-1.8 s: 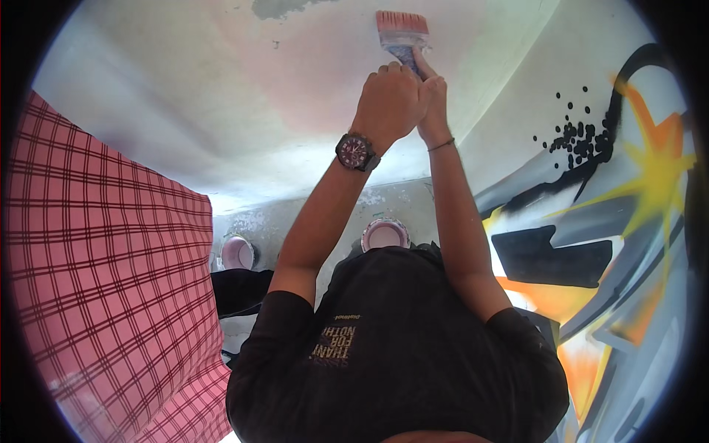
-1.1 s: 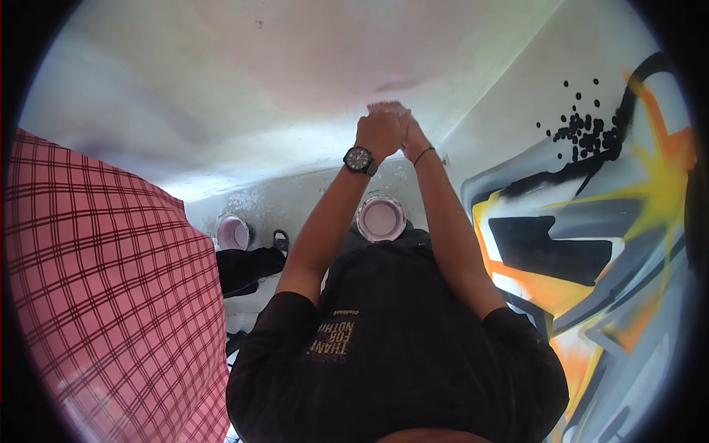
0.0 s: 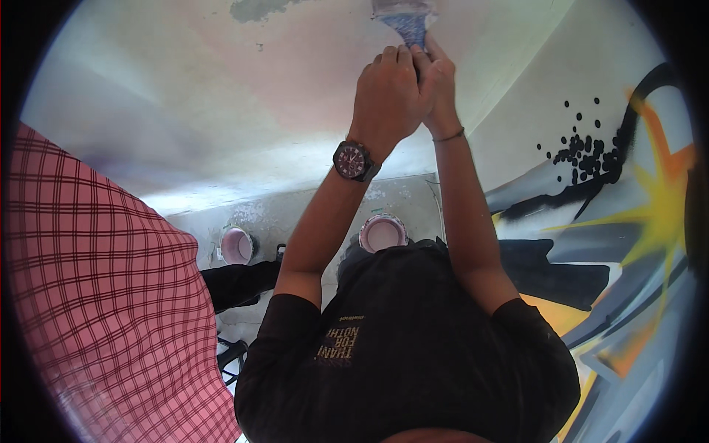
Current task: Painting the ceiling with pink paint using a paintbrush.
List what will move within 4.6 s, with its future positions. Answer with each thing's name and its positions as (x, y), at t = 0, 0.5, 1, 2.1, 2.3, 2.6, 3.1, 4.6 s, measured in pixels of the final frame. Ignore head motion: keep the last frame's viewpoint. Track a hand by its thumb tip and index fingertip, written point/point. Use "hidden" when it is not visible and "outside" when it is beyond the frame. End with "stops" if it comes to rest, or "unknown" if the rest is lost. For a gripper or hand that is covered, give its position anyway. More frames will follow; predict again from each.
wide paintbrush with blue handle: (407, 22) (392, 102) (386, 111) (415, 59) (410, 73) (406, 85) (382, 134) outside
left hand: (438, 68)/(410, 61) (405, 127)/(391, 142) (390, 125)/(383, 144) (413, 100)/(406, 104) (403, 116)/(398, 117) (400, 125)/(397, 124) (395, 147)/(391, 145) outside
right hand: (414, 47)/(407, 31) (399, 121)/(391, 116) (393, 125)/(386, 131) (421, 85)/(410, 81) (412, 100)/(398, 99) (410, 109)/(400, 120) (394, 142)/(394, 151) outside

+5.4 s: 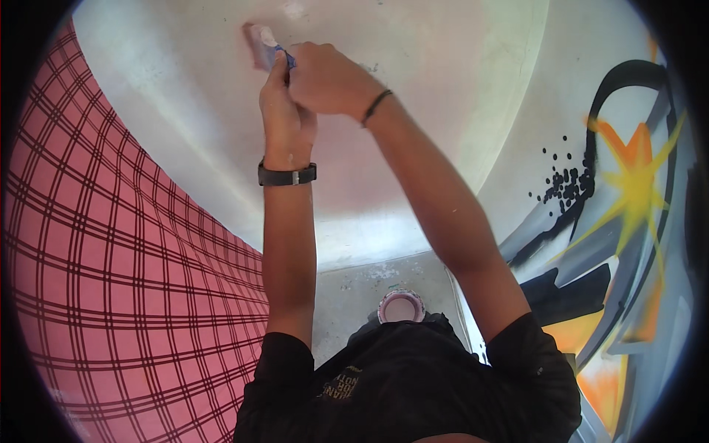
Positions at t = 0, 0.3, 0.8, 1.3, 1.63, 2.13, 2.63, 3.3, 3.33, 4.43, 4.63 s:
wide paintbrush with blue handle: (271, 50) (378, 18) (484, 17) (324, 9) (276, 33) (468, 20) (515, 41) (472, 142) (471, 145) (453, 208) (450, 202)
left hand: (277, 55)/(301, 49) (390, 20)/(413, 30) (491, 26)/(508, 29) (310, 38)/(327, 26) (285, 43)/(303, 29) (488, 27)/(503, 33) (512, 47)/(532, 68) (470, 151)/(482, 159) (470, 155)/(481, 163) (457, 216)/(462, 223) (453, 212)/(456, 218)
right hand: (295, 72)/(297, 73) (408, 34)/(393, 21) (495, 32)/(490, 31) (312, 56)/(327, 61) (291, 62)/(303, 66) (498, 40)/(485, 31) (514, 68)/(515, 50) (474, 170)/(476, 150) (473, 173)/(475, 154) (457, 224)/(455, 217) (450, 219)/(449, 213)

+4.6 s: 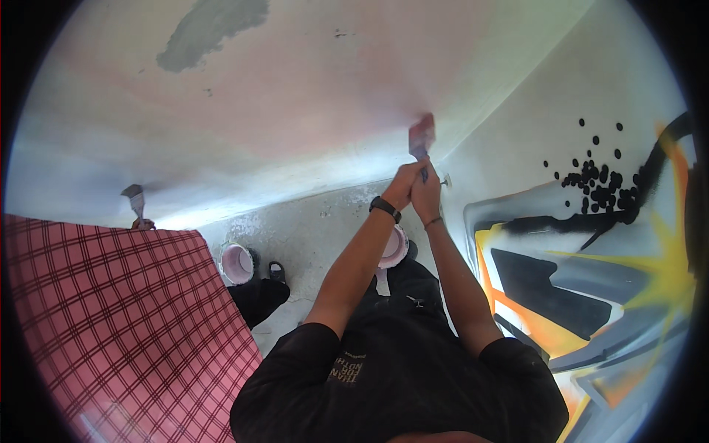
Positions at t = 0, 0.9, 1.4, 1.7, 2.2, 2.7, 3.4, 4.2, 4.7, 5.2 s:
wide paintbrush with blue handle: (421, 144) (334, 142) (374, 111) (267, 137) (350, 113) (339, 49) (345, 114) (354, 68) (363, 131) outside
left hand: (424, 157)/(428, 167) (343, 159)/(352, 170) (384, 132)/(389, 144) (276, 154)/(284, 163) (375, 130)/(384, 144) (367, 72)/(393, 110) (358, 116)/(370, 126) (369, 83)/(386, 101) (364, 132)/(378, 144) outside
right hand: (417, 169)/(419, 159) (344, 177)/(346, 159) (372, 148)/(377, 133) (275, 174)/(276, 157) (374, 151)/(375, 129) (366, 131)/(381, 79) (352, 141)/(362, 118) (387, 131)/(372, 100) (371, 156)/(364, 141) outside

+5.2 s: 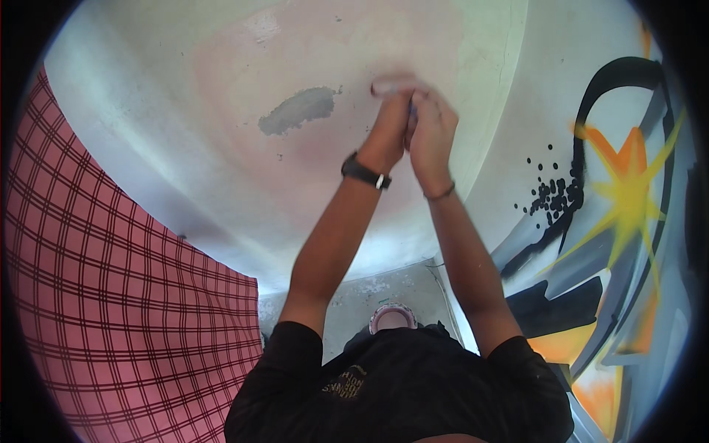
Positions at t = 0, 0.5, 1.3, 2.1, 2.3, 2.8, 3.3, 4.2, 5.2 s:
wide paintbrush with blue handle: (402, 90) (417, 56) (400, 179) (457, 87) (404, 63) (248, 108) (418, 46) (190, 116) (370, 44)
left hand: (407, 88)/(423, 101) (431, 71)/(436, 92) (406, 186)/(413, 196) (467, 88)/(473, 107) (402, 73)/(421, 87) (246, 123)/(269, 126) (426, 57)/(446, 73) (218, 106)/(255, 88) (359, 51)/(390, 53)
right hand: (418, 95)/(401, 93) (437, 100)/(422, 89) (414, 196)/(402, 193) (465, 114)/(472, 95) (403, 102)/(415, 78) (256, 168)/(253, 138) (444, 77)/(441, 79) (202, 142)/(203, 117) (356, 66)/(367, 44)

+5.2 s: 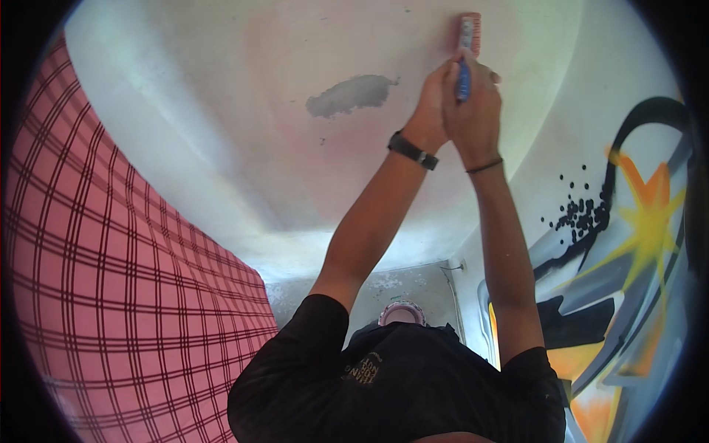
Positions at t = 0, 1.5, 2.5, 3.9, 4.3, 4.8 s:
wide paintbrush with blue handle: (466, 52) (424, 156) (437, 146) (422, 217) (424, 196) (451, 95)
left hand: (453, 54)/(480, 64) (417, 174)/(438, 178) (443, 154)/(453, 172) (422, 227)/(429, 238) (428, 206)/(434, 223) (456, 118)/(461, 142)
right hand: (454, 69)/(464, 51) (427, 202)/(427, 174) (454, 174)/(450, 153) (426, 234)/(422, 235) (433, 214)/(425, 213) (463, 131)/(452, 121)

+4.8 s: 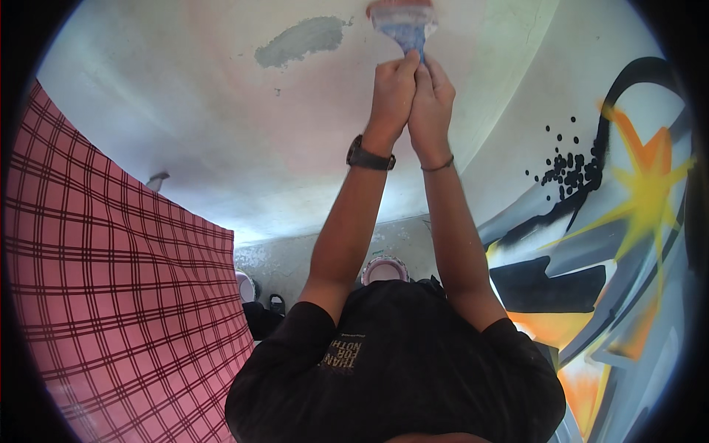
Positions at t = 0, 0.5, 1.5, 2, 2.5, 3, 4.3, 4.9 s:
wide paintbrush with blue handle: (405, 30) (390, 100) (384, 123) (396, 76) (394, 48) (379, 72) (367, 179) (367, 123)
left hand: (413, 55)/(421, 82) (394, 124)/(401, 143) (393, 138)/(400, 158) (405, 98)/(407, 121) (404, 76)/(408, 103) (384, 99)/(392, 121) (370, 189)/(378, 204) (373, 122)/(379, 149)
right hand: (422, 68)/(409, 58) (402, 133)/(396, 123) (400, 147)/(391, 141) (412, 109)/(402, 97) (410, 91)/(401, 76) (390, 111)/(382, 102) (373, 196)/(366, 201) (378, 131)/(372, 145)

